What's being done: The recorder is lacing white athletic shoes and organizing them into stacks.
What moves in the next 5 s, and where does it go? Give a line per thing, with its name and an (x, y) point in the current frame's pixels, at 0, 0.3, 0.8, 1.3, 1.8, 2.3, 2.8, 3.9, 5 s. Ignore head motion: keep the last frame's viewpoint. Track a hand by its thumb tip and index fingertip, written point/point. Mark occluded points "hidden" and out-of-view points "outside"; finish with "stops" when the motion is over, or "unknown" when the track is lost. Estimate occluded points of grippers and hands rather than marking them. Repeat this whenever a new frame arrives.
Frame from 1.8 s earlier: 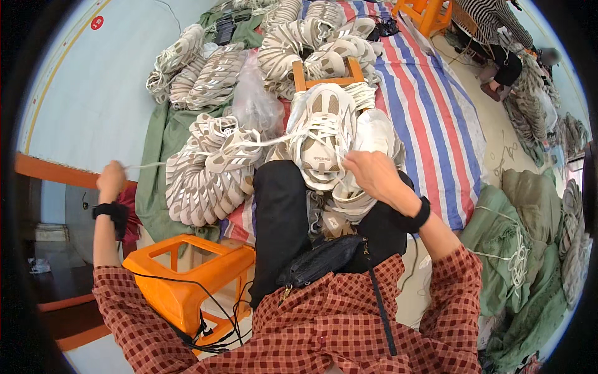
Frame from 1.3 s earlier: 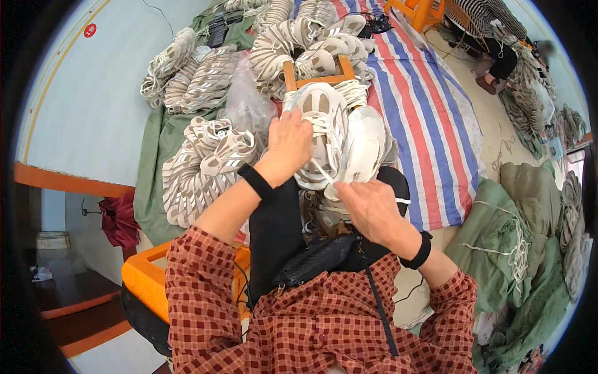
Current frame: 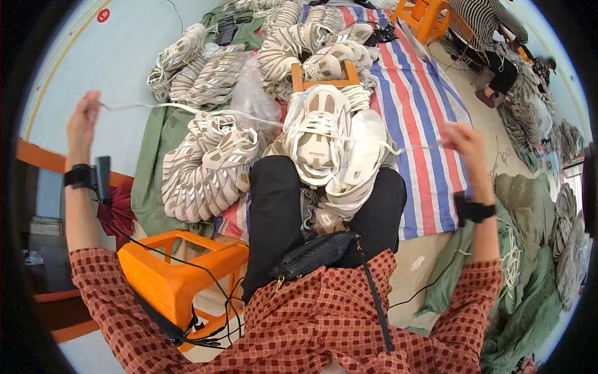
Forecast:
white and beige sneaker upper: (320, 135) (320, 135) (329, 130) (327, 131) (323, 131) (326, 127) (328, 125) (333, 135) (325, 134)
white shoelace: (318, 129) (328, 131) (330, 128) (328, 127) (325, 127) (325, 125) (329, 123) (335, 126) (326, 124)
left hand: (85, 99)/(90, 92) (285, 146)/(291, 146) (341, 154)/(339, 140) (342, 161)/(340, 140) (346, 165)/(342, 139) (301, 135)/(302, 133) (305, 128)/(305, 126) (317, 136)/(315, 128) (301, 134)/(308, 126)
right hand: (451, 128)/(444, 125) (354, 145)/(355, 147) (354, 138)/(357, 140) (348, 135)/(354, 140) (344, 134)/(347, 142) (307, 143)/(320, 141) (311, 149)/(322, 134) (352, 153)/(355, 146) (345, 120)/(346, 117)

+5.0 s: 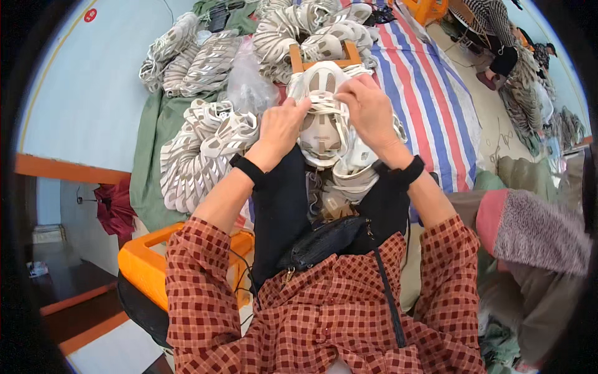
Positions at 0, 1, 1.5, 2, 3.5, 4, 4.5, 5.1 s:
white and beige sneaker upper: (322, 114) (323, 114) (323, 113) (322, 113) (310, 108) (310, 108) (330, 115) (327, 113)
left hand: (295, 116)/(303, 107) (321, 205)/(320, 206) (324, 142)/(324, 144) (329, 141)/(329, 141) (326, 136)/(325, 136) (309, 124)/(311, 119) (314, 112)/(316, 102) (317, 116)/(316, 114)
right hand: (343, 98)/(344, 95) (317, 131)/(321, 129) (341, 115)/(340, 109) (344, 114)/(345, 115) (326, 122)/(325, 113) (313, 42)/(317, 50) (339, 60)/(340, 64) (339, 130)/(339, 120)

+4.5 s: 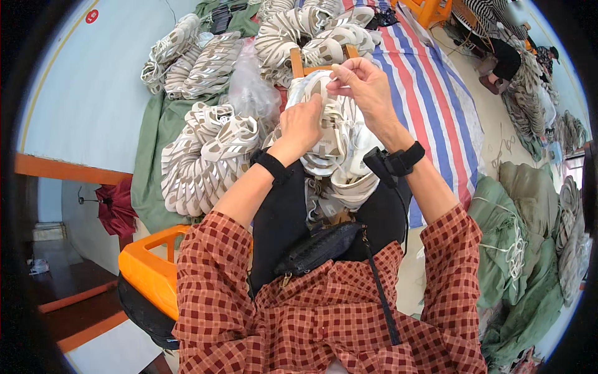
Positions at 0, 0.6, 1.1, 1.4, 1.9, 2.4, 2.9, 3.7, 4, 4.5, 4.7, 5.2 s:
white shoelace: (329, 110) (326, 109) (321, 111) (326, 112) (319, 120) (327, 119) (322, 123) (323, 112) (320, 118) (319, 121) (320, 117) (320, 113)
left hand: (311, 119)/(314, 109) (314, 122)/(314, 120) (313, 124)/(312, 120) (320, 123)/(317, 116) (243, 139)/(243, 145) (312, 111)/(314, 108) (312, 101)/(307, 110) (308, 127)/(307, 123) (277, 142)/(284, 130) (183, 154)/(181, 154) (268, 120)/(267, 118) (305, 127)/(304, 120)
right hand: (337, 67)/(338, 71) (337, 136)/(337, 127) (342, 132)/(337, 125) (340, 117)/(339, 123) (358, 144)/(363, 153) (344, 156)/(353, 160) (476, 189)/(480, 196) (338, 122)/(337, 113) (349, 133)/(353, 132) (341, 131)/(346, 131) (338, 126)/(338, 127) (334, 125)/(333, 120)

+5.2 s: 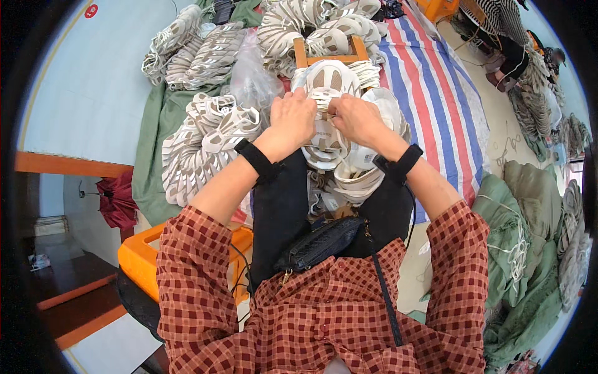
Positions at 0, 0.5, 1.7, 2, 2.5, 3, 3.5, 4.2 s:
left hand: (308, 119)/(306, 112) (319, 122)/(314, 115) (302, 112)/(303, 110) (315, 108)/(316, 106) (310, 128)/(309, 121) (312, 110)/(313, 109) (316, 104)/(317, 104) (297, 111)/(297, 110)
right hand: (337, 117)/(337, 112) (335, 121)/(337, 115) (338, 130)/(343, 138) (346, 134)/(347, 134) (364, 153)/(349, 140) (354, 131)/(353, 128) (348, 134)/(349, 140) (378, 141)/(376, 136)

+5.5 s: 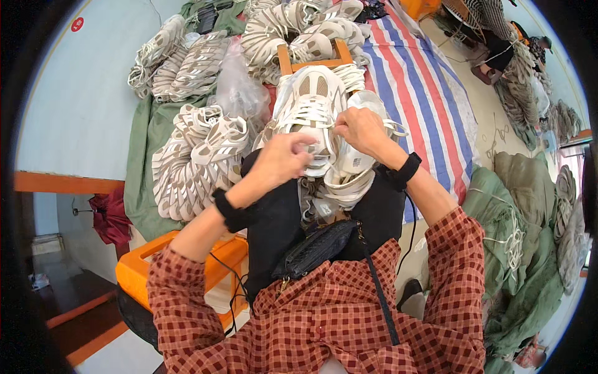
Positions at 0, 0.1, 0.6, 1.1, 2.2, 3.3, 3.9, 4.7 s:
white shoelace: (311, 114) (310, 115) (312, 113) (294, 114) (314, 112) (314, 105) (312, 117) (308, 125)
left hand: (308, 158)/(314, 146) (321, 154)/(322, 137) (331, 161)/(328, 134) (273, 123)/(273, 123) (291, 124)/(291, 115) (301, 127)/(302, 120) (345, 208)/(344, 204) (286, 105)/(286, 106)
right hand: (338, 129)/(340, 127) (338, 129)/(340, 129) (339, 123)/(344, 122) (304, 120)/(308, 115) (336, 131)/(341, 122) (327, 132)/(324, 127) (329, 168)/(315, 172) (377, 288)/(374, 284)

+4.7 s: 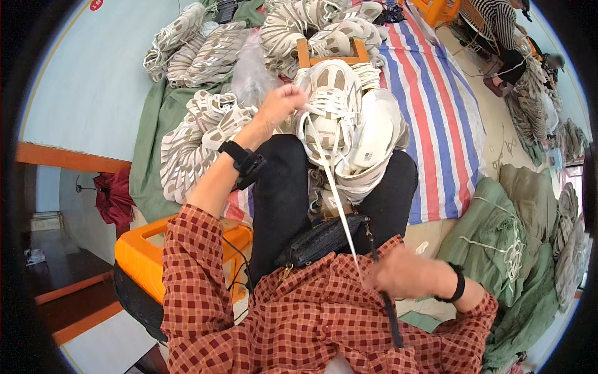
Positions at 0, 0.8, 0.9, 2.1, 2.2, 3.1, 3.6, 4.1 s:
white shoelace: (325, 116) (324, 105) (323, 106) (321, 107) (326, 106) (328, 108) (327, 107) (319, 104)
left hand: (305, 96)/(304, 96) (348, 153)/(348, 164) (347, 153)/(347, 165) (183, 44)/(197, 38) (170, 48)/(179, 40) (208, 77)/(214, 69) (340, 145)/(339, 147) (312, 135)/(313, 136)
right hand: (381, 282)/(377, 278) (346, 120)/(346, 112) (348, 121)/(347, 113) (312, 152)/(315, 151) (357, 142)/(349, 130) (417, 105)/(412, 102) (352, 124)/(352, 123) (329, 119)/(332, 112)

